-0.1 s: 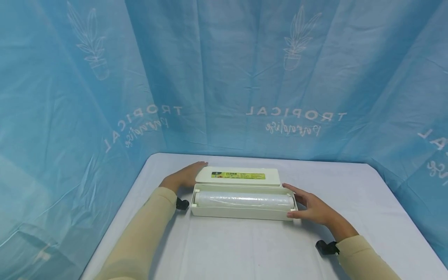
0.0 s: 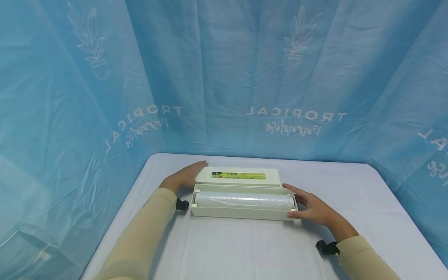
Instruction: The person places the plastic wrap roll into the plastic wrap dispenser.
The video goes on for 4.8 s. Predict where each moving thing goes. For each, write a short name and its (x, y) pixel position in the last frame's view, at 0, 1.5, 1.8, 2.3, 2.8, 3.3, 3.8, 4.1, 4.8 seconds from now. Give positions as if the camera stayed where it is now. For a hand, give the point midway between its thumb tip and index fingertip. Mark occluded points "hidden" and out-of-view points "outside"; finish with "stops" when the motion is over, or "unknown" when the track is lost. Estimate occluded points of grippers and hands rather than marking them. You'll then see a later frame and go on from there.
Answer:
white dispenser lid with yellow-green label: (238, 176) (239, 173) (237, 170) (237, 167) (238, 167) (240, 167) (241, 169) (242, 172) (241, 179)

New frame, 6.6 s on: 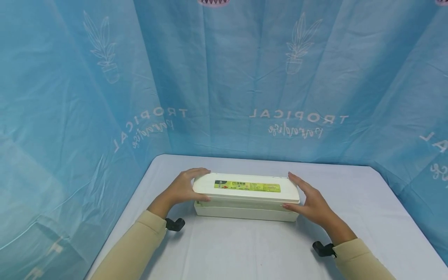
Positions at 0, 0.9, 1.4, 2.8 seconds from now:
white dispenser lid with yellow-green label: (246, 187) (247, 194) stops
left hand: (206, 185) (207, 191) stops
right hand: (280, 190) (280, 196) (282, 198) (283, 198)

